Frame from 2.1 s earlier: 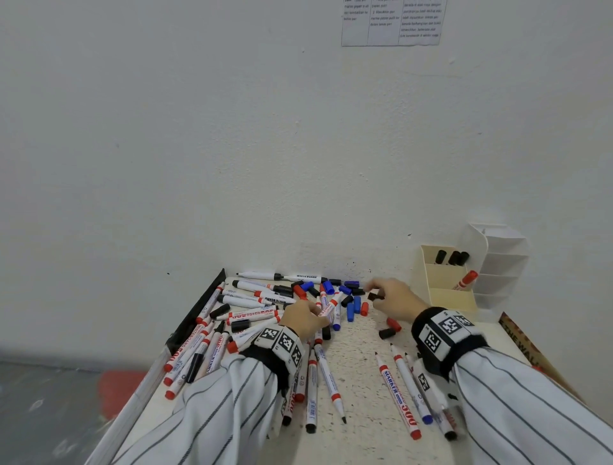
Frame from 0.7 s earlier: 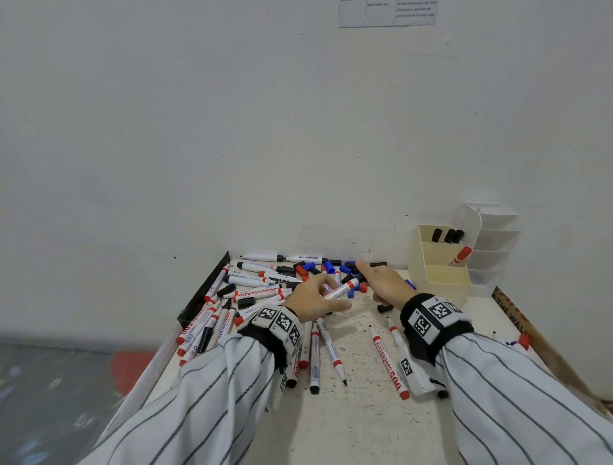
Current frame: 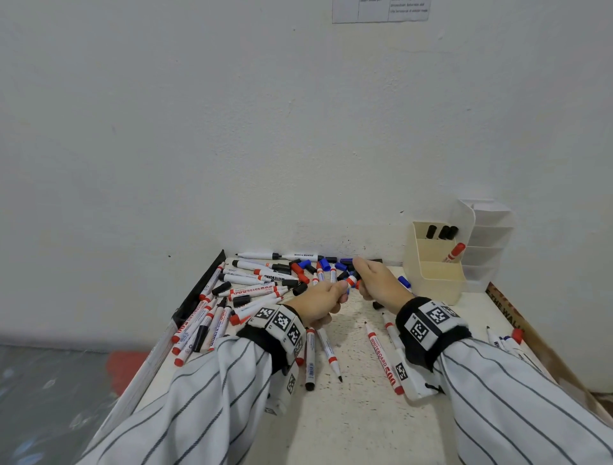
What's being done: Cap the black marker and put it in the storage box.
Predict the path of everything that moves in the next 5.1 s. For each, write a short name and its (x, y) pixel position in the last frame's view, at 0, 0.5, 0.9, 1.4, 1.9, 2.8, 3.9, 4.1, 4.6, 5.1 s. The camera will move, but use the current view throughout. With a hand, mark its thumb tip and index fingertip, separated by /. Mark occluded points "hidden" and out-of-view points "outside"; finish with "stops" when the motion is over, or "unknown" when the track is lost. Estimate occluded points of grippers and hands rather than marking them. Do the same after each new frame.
black whiteboard marker: (345, 286) (344, 289) (370, 278) (434, 216) (433, 225) hidden hidden hidden hidden hidden
black marker cap: (357, 275) (358, 279) (391, 257) (454, 201) (438, 214) (425, 230) stops
black whiteboard marker: (328, 351) (328, 351) (328, 351) (339, 353) (341, 282) (311, 287) (329, 282) (325, 288) (318, 282) (320, 280)
black marker cap: (377, 305) (377, 305) (377, 305) (377, 305) (377, 305) (378, 302) (350, 264) (344, 271) (339, 272) (336, 268)
left hand: (346, 277)/(343, 301) (349, 280)/(341, 305) (327, 329)/(338, 317) (334, 344)/(342, 345) (345, 278)/(341, 274) (314, 278)/(312, 281) (321, 291)/(323, 283) (318, 290)/(324, 286) (320, 284)/(321, 273) (328, 271)/(323, 293)
right hand: (353, 262)/(356, 278) (352, 262)/(357, 283) (388, 245)/(387, 255) (449, 198)/(449, 198) (442, 214)/(437, 209) (384, 301)/(368, 295) (352, 267)/(347, 258) (348, 272)/(343, 266) (340, 257)/(349, 277) (333, 253)/(337, 271)

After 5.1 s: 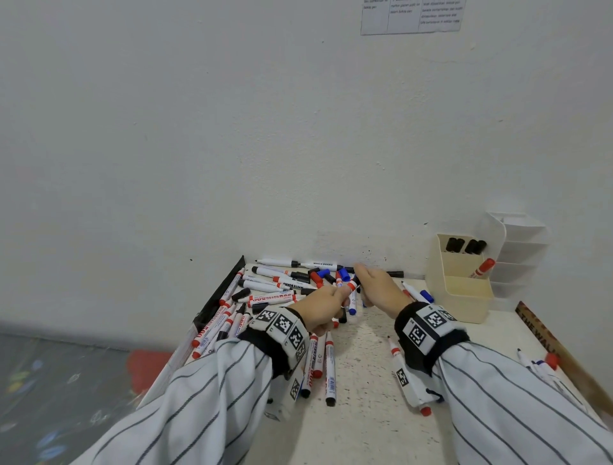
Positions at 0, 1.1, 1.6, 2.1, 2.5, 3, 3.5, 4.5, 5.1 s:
black whiteboard marker: (343, 291) (378, 279) (441, 239) (463, 229) (457, 245) hidden hidden hidden hidden
black marker cap: (358, 280) (397, 258) (463, 223) (486, 213) (483, 228) (480, 246) stops
blue whiteboard marker: (300, 369) (300, 369) (322, 359) (340, 334) (323, 295) (316, 282) (313, 288) (318, 284) (324, 288)
black whiteboard marker: (330, 367) (330, 367) (367, 374) (406, 378) stops
red whiteboard marker: (319, 352) (319, 352) (339, 351) (359, 353) (354, 345) stops
black whiteboard marker: (309, 365) (309, 365) (333, 368) (354, 359) (351, 354) stops
left hand: (350, 283)/(345, 305) (300, 361)/(315, 353) (314, 345)/(325, 343) (334, 325)/(338, 321) (335, 289)/(332, 291) (320, 281)/(313, 280) (316, 284)/(309, 283) (318, 285)/(315, 288) (323, 288)/(320, 291)
right hand: (355, 264)/(359, 283) (395, 246)/(397, 256) (460, 220)/(458, 217) (492, 208)/(490, 203) (454, 241)/(451, 240) (365, 292)/(358, 289) (351, 319)/(350, 310) (375, 291)/(371, 285) (380, 288)/(378, 286)

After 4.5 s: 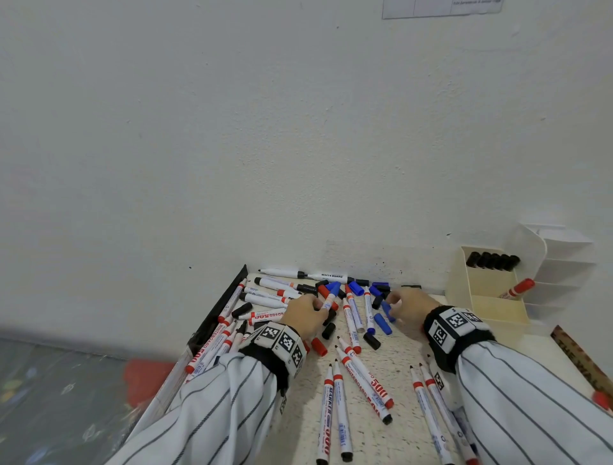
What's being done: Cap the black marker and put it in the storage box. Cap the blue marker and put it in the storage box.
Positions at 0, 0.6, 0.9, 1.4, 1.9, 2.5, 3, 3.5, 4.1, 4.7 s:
blue whiteboard marker: (328, 303) (334, 308) (348, 312) (357, 314) (368, 321) (370, 318) (480, 273) (532, 306) (536, 320) (536, 320)
blue marker cap: (388, 310) (394, 303) (384, 290) (380, 303) (387, 311) (384, 301) (506, 250) (541, 299) (548, 309) (548, 309)
black whiteboard marker: (326, 417) (326, 417) (326, 417) (326, 417) (326, 417) (326, 417) (326, 417) (332, 391) (319, 353) (321, 344)
left hand: (328, 304)/(324, 307) (333, 308)/(330, 311) (339, 316)/(340, 310) (363, 325)/(357, 312) (372, 321)/(368, 336) (372, 320)/(376, 335) (340, 380)/(318, 369) (329, 354)/(317, 351) (319, 332)/(321, 340) (322, 347)/(317, 339)
right hand: (392, 311)/(387, 303) (397, 308)/(395, 306) (383, 293)/(378, 287) (378, 282)/(385, 307) (400, 303)/(394, 294) (384, 283)/(382, 297) (504, 241)/(497, 240) (537, 297)/(535, 290) (417, 300)/(410, 296) (378, 351)/(372, 345)

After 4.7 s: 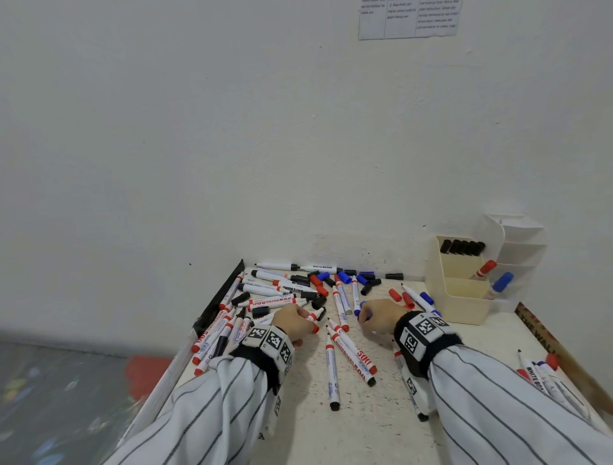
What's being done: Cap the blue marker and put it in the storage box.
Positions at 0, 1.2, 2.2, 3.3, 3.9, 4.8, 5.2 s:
black whiteboard marker: (312, 318) (350, 324) (363, 328) (372, 329) (453, 238) (445, 245) (441, 247)
black marker cap: hidden (370, 314) (379, 316) (385, 317) (475, 222) (446, 242) (448, 238)
black whiteboard marker: (332, 374) (332, 374) (332, 374) (332, 374) (332, 374) (343, 305) (335, 304)
left hand: (314, 325)/(309, 318) (345, 336)/(348, 316) (364, 320)/(362, 342) (376, 329)/(377, 342) (338, 334)/(318, 331) (349, 296)/(343, 300) (340, 291)/(335, 297)
right hand: (363, 327)/(358, 323) (366, 297)/(370, 319) (376, 294)/(379, 320) (381, 297)/(388, 322) (473, 217)/(470, 213) (446, 244)/(443, 237) (401, 258)/(394, 253)

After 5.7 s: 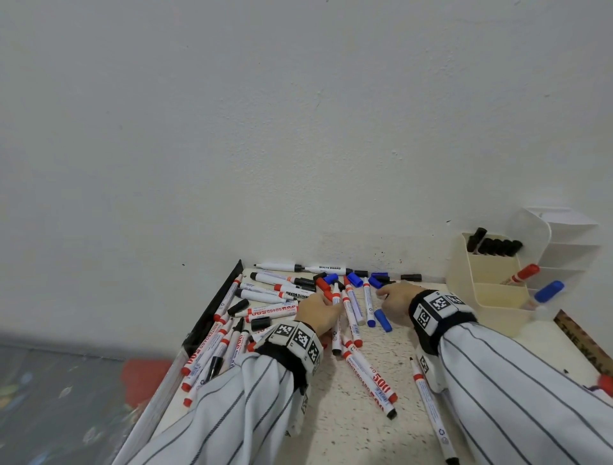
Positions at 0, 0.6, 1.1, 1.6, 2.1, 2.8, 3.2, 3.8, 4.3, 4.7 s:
black whiteboard marker: (336, 320) (350, 303) (361, 307) (365, 307) (368, 314) (399, 253) (488, 210) (477, 228) hidden hidden
black marker cap: hidden (382, 264) (373, 294) (381, 296) (376, 297) (418, 230) (517, 187) (485, 215) (471, 238) hidden
left hand: (341, 301)/(337, 310) (354, 302)/(349, 304) (357, 305)/(357, 305) (363, 306)/(359, 295) (371, 300)/(372, 325) (297, 297)/(298, 295) (279, 295)/(276, 291) (275, 295)/(274, 293) (276, 296)/(277, 295) (277, 292)/(279, 278)
right hand: (387, 304)/(377, 291) (376, 269)/(377, 258) (374, 288)/(371, 289) (376, 280)/(388, 302) (370, 279)/(377, 299) (419, 220)/(416, 221) (513, 185)/(511, 182) (483, 213)/(481, 208) (476, 242)/(470, 233) (462, 246)/(461, 230)

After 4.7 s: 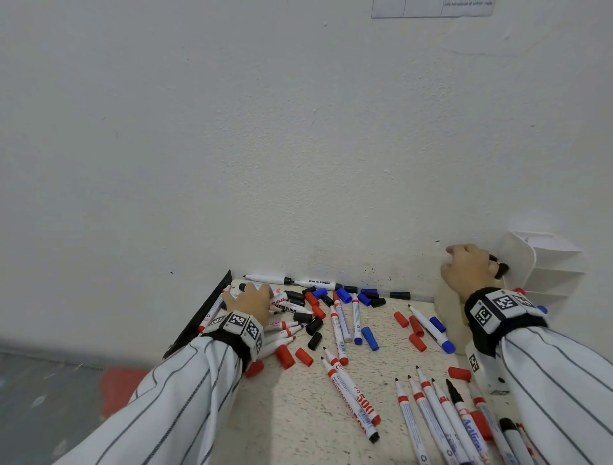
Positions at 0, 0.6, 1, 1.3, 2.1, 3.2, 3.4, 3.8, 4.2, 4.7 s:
black whiteboard marker: (261, 290) (256, 284) (263, 285) (268, 289) (265, 288) (320, 306) (341, 315) (389, 320) (402, 332) (441, 297)
black marker cap: hidden hidden hidden hidden (328, 303) (352, 295) (375, 305) (413, 312) (421, 314) (472, 275)
red marker cap: (254, 368) (254, 368) (270, 418) (295, 346) hidden hidden hidden hidden hidden hidden
left hand: (264, 305)/(268, 290) (258, 285)/(251, 276) (264, 285)/(252, 283) (263, 280)/(260, 284) (248, 295)/(252, 301) (316, 307)/(319, 303) (343, 326)/(336, 312) (378, 319)/(380, 330) (396, 321)/(396, 352) (413, 384)/(390, 388)
right hand: (450, 266)/(450, 250) (300, 316)/(294, 311) (290, 415)/(279, 404) (306, 348)/(308, 340) (327, 310)/(317, 301) (348, 296)/(343, 292) (369, 285)/(381, 313) (411, 294)/(412, 320) (417, 290)/(422, 322) (474, 259)/(468, 273)

